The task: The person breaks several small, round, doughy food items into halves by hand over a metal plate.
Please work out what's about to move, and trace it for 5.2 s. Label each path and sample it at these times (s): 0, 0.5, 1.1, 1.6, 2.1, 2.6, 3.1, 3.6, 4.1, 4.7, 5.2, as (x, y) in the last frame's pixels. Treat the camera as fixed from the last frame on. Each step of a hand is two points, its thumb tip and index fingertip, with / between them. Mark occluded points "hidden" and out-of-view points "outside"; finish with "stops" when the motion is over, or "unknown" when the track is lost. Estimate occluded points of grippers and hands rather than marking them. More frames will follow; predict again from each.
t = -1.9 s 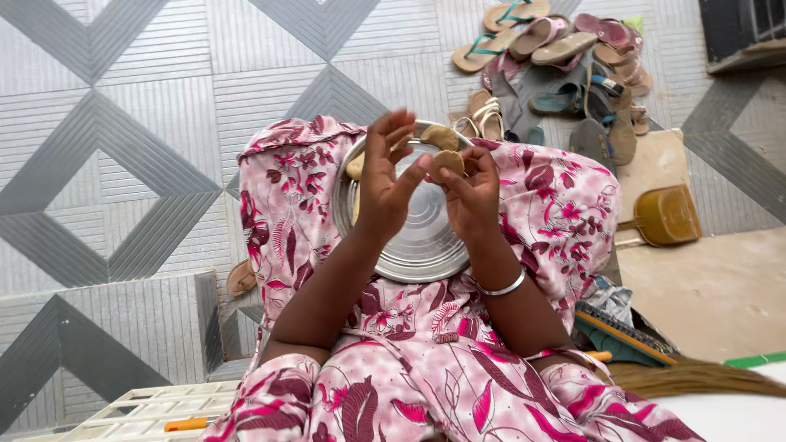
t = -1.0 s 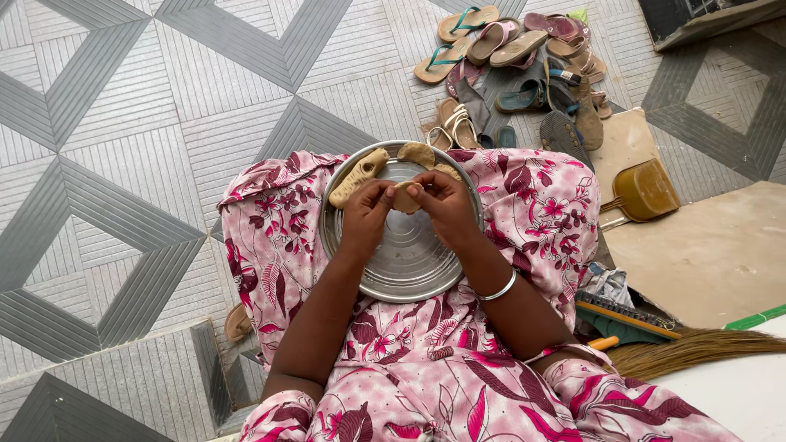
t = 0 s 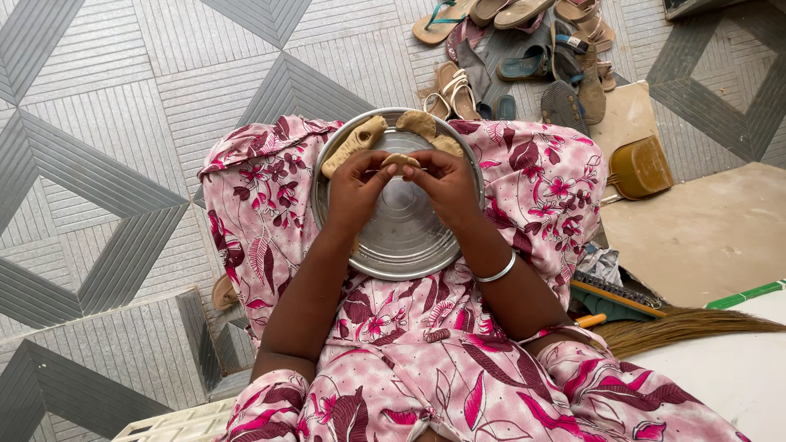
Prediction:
small round dough disc: (400, 162) (395, 166) (389, 168) (387, 164) (388, 163) (389, 166) (391, 167) (310, 145) (311, 140) (314, 143) (353, 151)
left hand: (395, 169)/(393, 159) (398, 173)/(395, 155) (399, 170)/(384, 132) (398, 165)/(379, 127) (401, 164)/(381, 125) (398, 168)/(376, 124) (402, 168)/(379, 123) (314, 143)/(281, 128) (311, 137)/(284, 125) (313, 141)/(292, 127) (359, 153)/(331, 122)
right hand: (409, 172)/(407, 156) (413, 164)/(409, 153) (418, 161)/(421, 143) (412, 163)/(419, 148) (407, 166)/(421, 146) (413, 160)/(431, 133) (430, 148)/(445, 136) (400, 160)/(411, 156) (366, 179)/(355, 174) (383, 198)/(350, 188) (387, 166)/(381, 153)

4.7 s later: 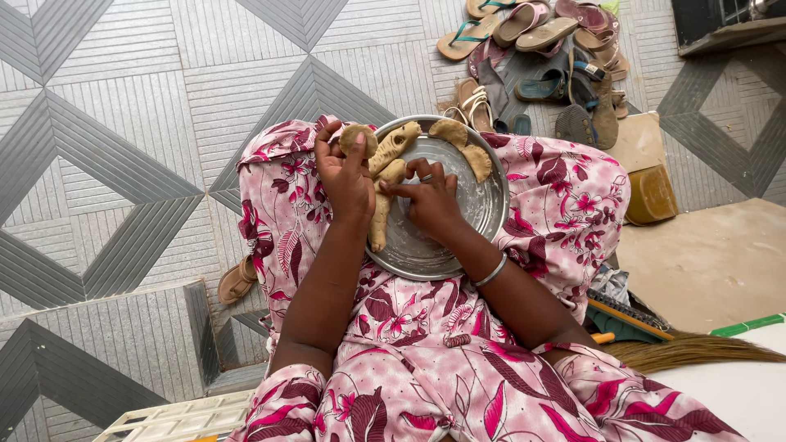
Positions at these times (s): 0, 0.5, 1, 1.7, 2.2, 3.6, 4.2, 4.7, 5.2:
small round dough disc: (357, 141) (396, 152) (428, 167) (420, 177) (420, 170) (434, 162) (427, 185) (423, 188) (420, 184)
left hand: (358, 139)/(337, 124) (402, 154)/(376, 122) (428, 173)/(420, 151) (420, 166)/(412, 166) (427, 173)/(420, 163) (433, 177)/(420, 157) (420, 176)/(415, 175) (419, 173)/(415, 180) (402, 167)/(416, 176)
right hand: (415, 200)/(384, 189) (426, 168)/(421, 155) (439, 164)/(433, 157) (423, 177)/(417, 172) (431, 166)/(426, 163) (439, 164)/(444, 152) (437, 169)/(425, 168) (431, 179)/(419, 183) (421, 190)/(425, 192)

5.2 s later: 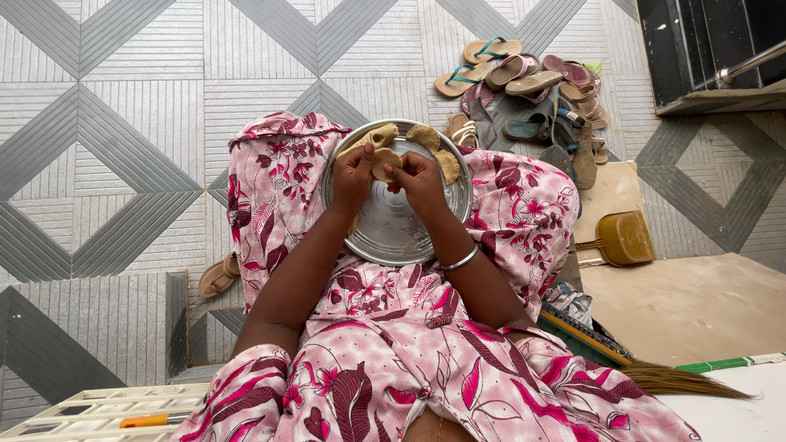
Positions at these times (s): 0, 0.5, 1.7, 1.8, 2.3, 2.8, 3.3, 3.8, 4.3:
left hand: (371, 145)/(383, 157) (386, 157)/(388, 151) (390, 161)/(391, 155) stops
right hand: (386, 167)/(389, 172) (393, 162)/(395, 153) (401, 156)/(402, 153) (401, 156)/(402, 153) (402, 158)/(404, 155) (397, 157)/(403, 155) (397, 158)/(402, 152) (399, 158)/(402, 158) (393, 162)/(394, 153)

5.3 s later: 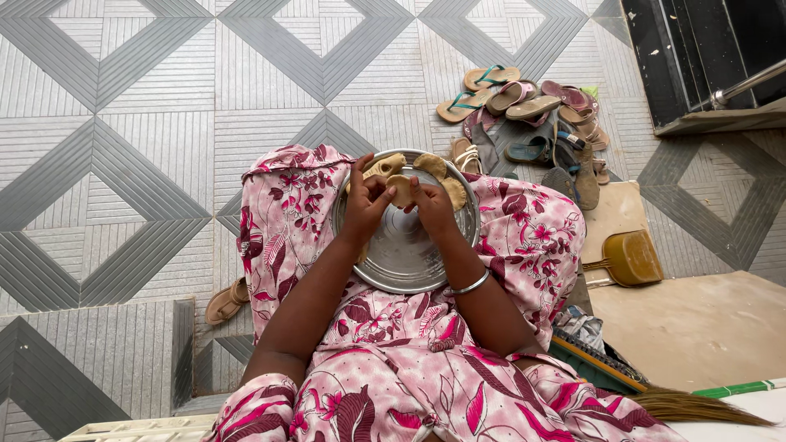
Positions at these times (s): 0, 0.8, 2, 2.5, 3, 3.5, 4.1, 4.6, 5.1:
left hand: (393, 189)/(373, 156) (394, 190)/(394, 181) (394, 189)/(394, 186) stops
right hand: (414, 177)/(401, 194) (405, 188)/(395, 187) (402, 193)/(399, 187) (398, 199)/(396, 191) (398, 202)/(396, 196) (405, 191)/(402, 191) stops

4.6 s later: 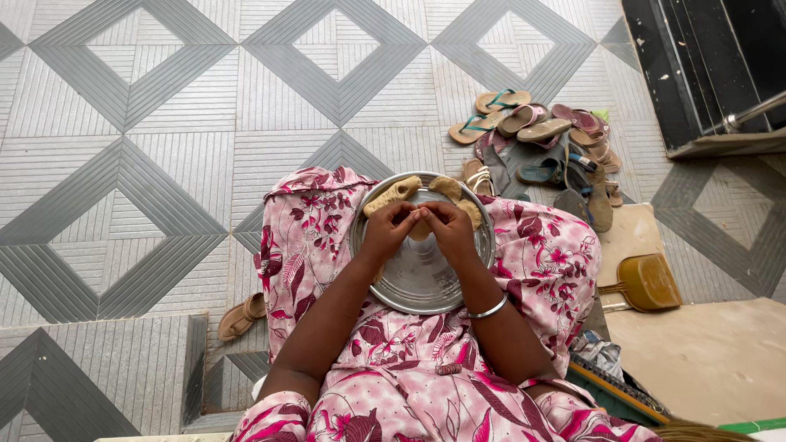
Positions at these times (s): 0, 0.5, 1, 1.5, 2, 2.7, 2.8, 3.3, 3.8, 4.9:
left hand: (418, 214)/(416, 210) (411, 211)/(411, 210) (411, 209)/(409, 213) (414, 211)/(409, 206) (414, 215)/(411, 211) (426, 230)/(419, 229) (422, 222)/(418, 224) (416, 216)/(418, 215) (415, 215)/(418, 215) (419, 214)/(411, 209)
right hand: (423, 211)/(420, 209) (422, 210)/(419, 206) (414, 218)/(412, 217) (423, 207)/(421, 203) (425, 207)/(420, 205) (427, 211)/(428, 199) (427, 209)/(425, 203) (420, 211)/(424, 219) (417, 215)/(414, 225) (418, 220)/(415, 214)

